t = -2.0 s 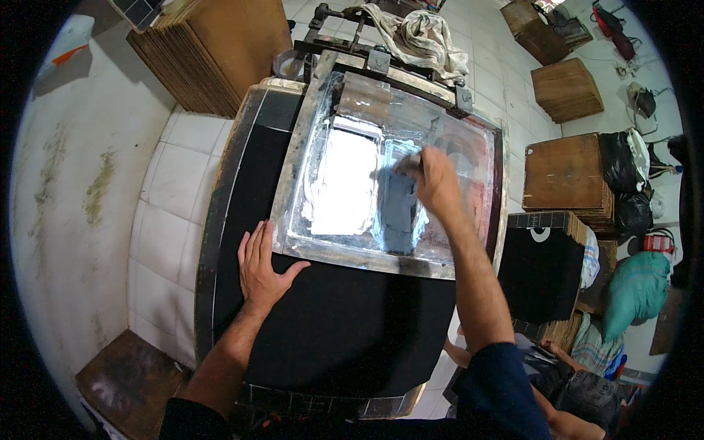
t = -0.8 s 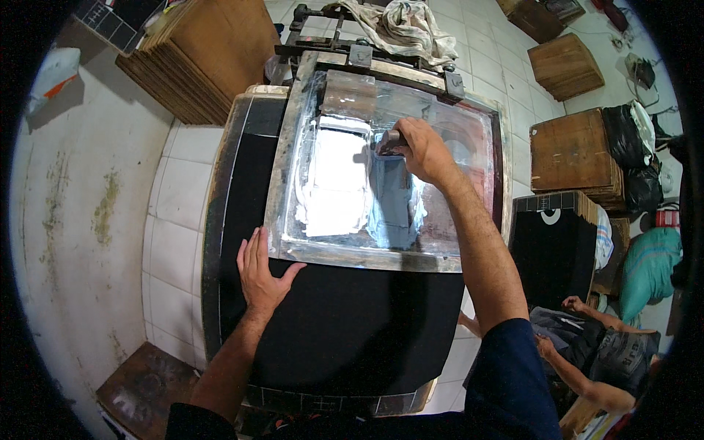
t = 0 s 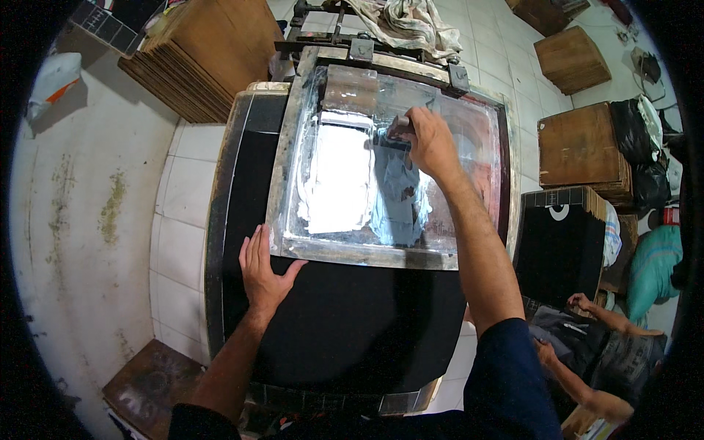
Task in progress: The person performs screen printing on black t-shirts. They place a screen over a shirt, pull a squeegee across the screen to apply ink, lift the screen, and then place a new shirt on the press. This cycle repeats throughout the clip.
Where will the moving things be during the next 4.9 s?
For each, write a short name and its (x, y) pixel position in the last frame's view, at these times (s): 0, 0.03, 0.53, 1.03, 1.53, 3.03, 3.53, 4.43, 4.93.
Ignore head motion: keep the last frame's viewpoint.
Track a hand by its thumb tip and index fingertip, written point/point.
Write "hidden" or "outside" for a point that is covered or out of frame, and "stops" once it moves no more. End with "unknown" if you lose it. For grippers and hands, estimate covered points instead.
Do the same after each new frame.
small reddish squeegee: (401, 129) (401, 136) (404, 242) (405, 248) stops
wide brown wooden squeegee: (351, 90) (351, 90) (351, 90) (353, 92) (343, 101) (332, 201) (336, 179) (331, 225) (354, 91)
left hand: (302, 262)/(265, 226) (302, 262)/(265, 226) (307, 261)/(271, 225) (311, 263)/(273, 226) (313, 263)/(275, 225) (311, 259)/(269, 216) (311, 257)/(279, 223) stops
right hand: (415, 135)/(412, 125) (413, 137)/(411, 127) (412, 253)/(411, 234) (366, 90)/(358, 65) (360, 113)/(358, 91) (359, 208)/(349, 194) (363, 183)/(351, 167) (368, 239)/(353, 217) (358, 92)/(356, 64)

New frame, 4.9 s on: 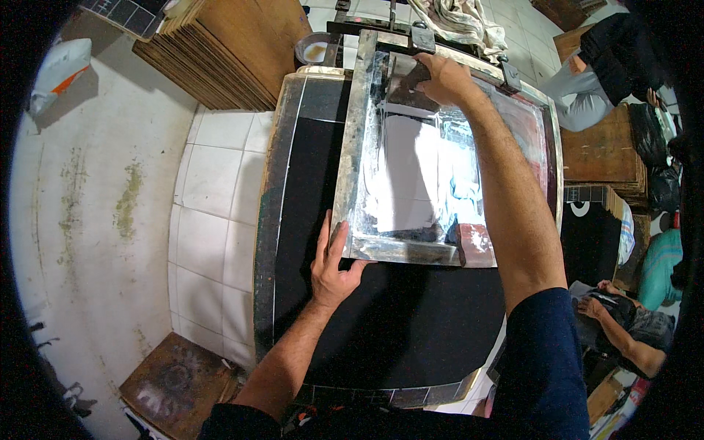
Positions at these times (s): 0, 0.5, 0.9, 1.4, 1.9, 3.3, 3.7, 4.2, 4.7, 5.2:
wooden screen printing frame: (449, 156) (451, 158) (451, 161) (450, 160) (457, 161) (466, 162) (466, 163) (467, 163) (465, 165) (473, 166)
small reddish squeegee: (475, 244) (474, 240) (469, 212) (466, 131) (473, 251) stops
left hand: (370, 255)/(346, 220) (368, 254)/(343, 218) (362, 254)/(338, 219) (357, 254)/(329, 218) (363, 250)/(337, 215) (357, 243)/(336, 209) unknown
right hand: (417, 82)/(413, 53) (471, 264)/(479, 229) (481, 216)/(476, 200) (467, 142)/(469, 124) (466, 270)/(481, 248) (503, 276)/(483, 269) (605, 323)/(616, 325) (527, 298)/(513, 276) (506, 267)/(519, 259) (451, 262)/(483, 241)

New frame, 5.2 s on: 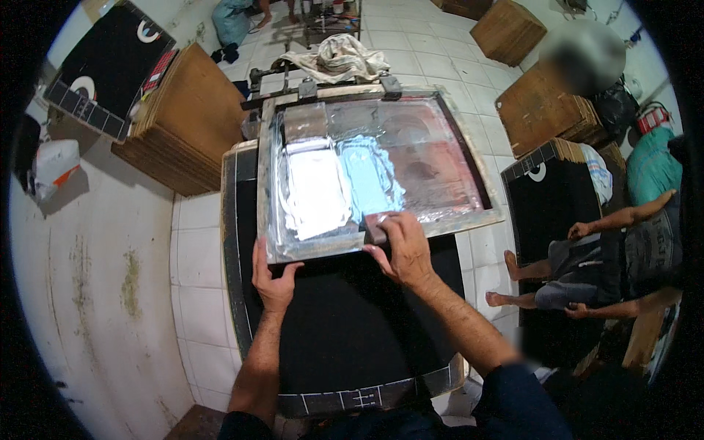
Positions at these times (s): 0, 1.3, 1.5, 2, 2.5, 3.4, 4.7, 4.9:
wooden screen printing frame: (372, 170) (408, 28) (408, 24) (381, 27) (371, 25) (379, 31) (374, 55) (369, 125)
small reddish squeegee: (381, 228) hidden hidden hidden hidden hidden hidden (397, 152)
black t-shirt on a board: hidden (280, 325) (277, 323) (189, 336) (306, 291) (352, 281) (340, 283) (340, 283)
left hand: (295, 263)/(262, 236) (281, 392)/(272, 386) (269, 399)/(268, 397) (154, 333)/(155, 340) (455, 431)/(461, 412) (244, 368)/(251, 375) (259, 316)/(229, 304) (220, 209)/(245, 186)
right hand: (365, 246)/(382, 219) outside outside outside outside outside (368, 3)/(405, 11) (378, 152)/(401, 141)

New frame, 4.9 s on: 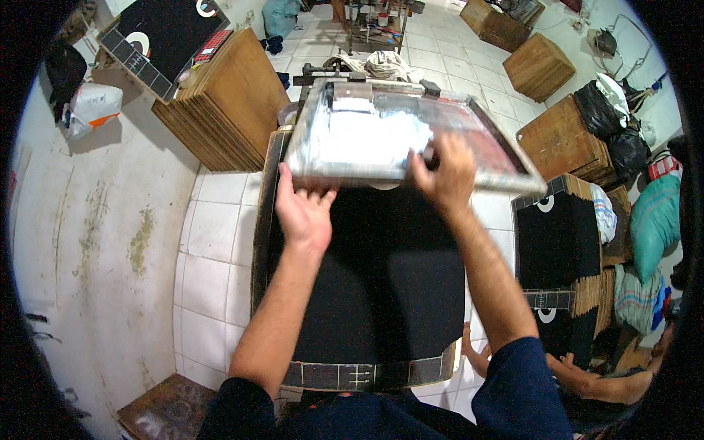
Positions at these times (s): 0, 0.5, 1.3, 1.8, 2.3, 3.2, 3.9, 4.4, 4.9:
wooden screen printing frame: (405, 134) (390, 173) stops
small reddish squeegee: (429, 157) (396, 188) (388, 144) (389, 140) (403, 201) (400, 218) stops
wide brown wooden squeegee: (353, 93) (353, 93) (353, 93) (353, 93) (353, 93) (333, 125) (330, 128) (320, 165) (319, 163)
left hand: (281, 174)/(299, 162) (338, 247)/(294, 214) (340, 252)/(299, 218) (340, 251)/(299, 219) unknown
right hand: (414, 156)/(432, 150) (400, 191)/(398, 185) (393, 149)/(393, 144) (392, 142)/(395, 138) (405, 209)/(406, 201) (357, 139)/(352, 122) (356, 145)/(355, 134) (366, 201)/(359, 191) (370, 201)/(361, 190)

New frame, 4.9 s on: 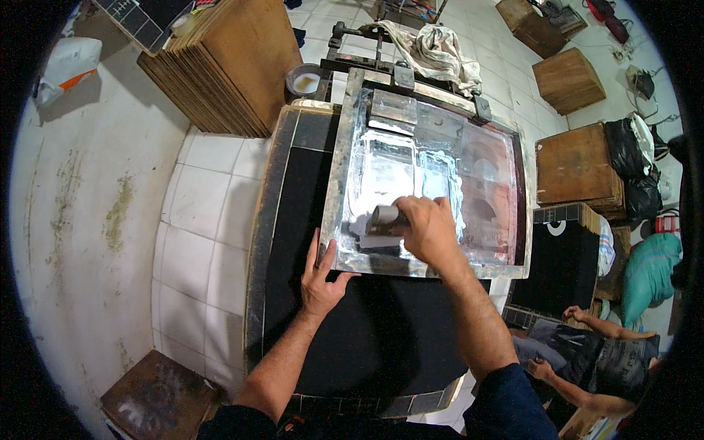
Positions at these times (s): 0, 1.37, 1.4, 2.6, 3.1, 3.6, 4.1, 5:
wooden screen printing frame: (427, 179) (426, 181) (425, 181) (427, 182) (462, 152) (506, 53) (515, 46) (509, 43)
small reddish squeegee: (441, 255) (441, 255) (441, 255) (442, 258) (518, 222) hidden hidden hidden
wide brown wooden squeegee: (389, 218) (432, 119) (432, 119) (432, 119) (432, 119) hidden hidden hidden
black t-shirt on a board: hidden hidden hidden hidden hidden hidden (258, 317) (229, 273)
left hand: (356, 271)/(335, 237) (352, 271)/(309, 232) (352, 271)/(310, 231) (350, 265)/(313, 231) (394, 229)/(308, 168) (256, 345)/(259, 343) (252, 366)/(256, 354) (191, 335)/(185, 332)
right hand: (407, 225)/(400, 210) (437, 238)/(442, 215) (438, 269)/(442, 245) (446, 269)/(440, 252) (502, 206)/(522, 208) (596, 43)/(599, 52) (597, 21)/(598, 32) (588, 14)/(587, 18)

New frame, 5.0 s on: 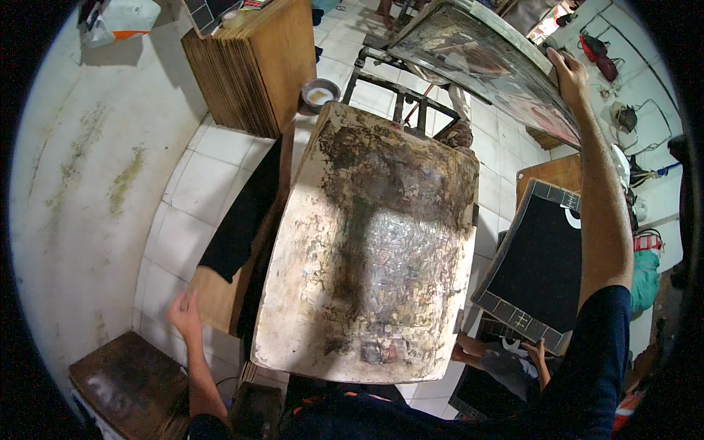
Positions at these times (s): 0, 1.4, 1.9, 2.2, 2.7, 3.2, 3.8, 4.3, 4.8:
wooden screen printing frame: (495, 77) (486, 69) (491, 71) (485, 73) (484, 66) (473, 48) (467, 100) (428, 178) (424, 176)
small reddish squeegee: hidden hidden hidden hidden hidden hidden hidden (428, 209) (458, 194)
black t-shirt on a board: (244, 236) (362, 240) (376, 263) (381, 261) (380, 256) (409, 243) stops
left hand: (192, 294)/(185, 292) (209, 320)/(223, 331) (260, 335)/(237, 322) (265, 336)/(239, 324) (265, 330)/(235, 318) (415, 245)/(411, 211) (433, 138)/(409, 112) (351, 225)/(322, 214) (361, 244)/(333, 202)
right hand: (548, 52)/(551, 55) (538, 47)/(545, 45) (546, 48)/(548, 65) (547, 38)/(547, 54) (547, 33)/(551, 50) (547, 34)/(550, 45) (529, 82)/(537, 91) (433, 214)/(433, 206) (453, 190)/(463, 193)

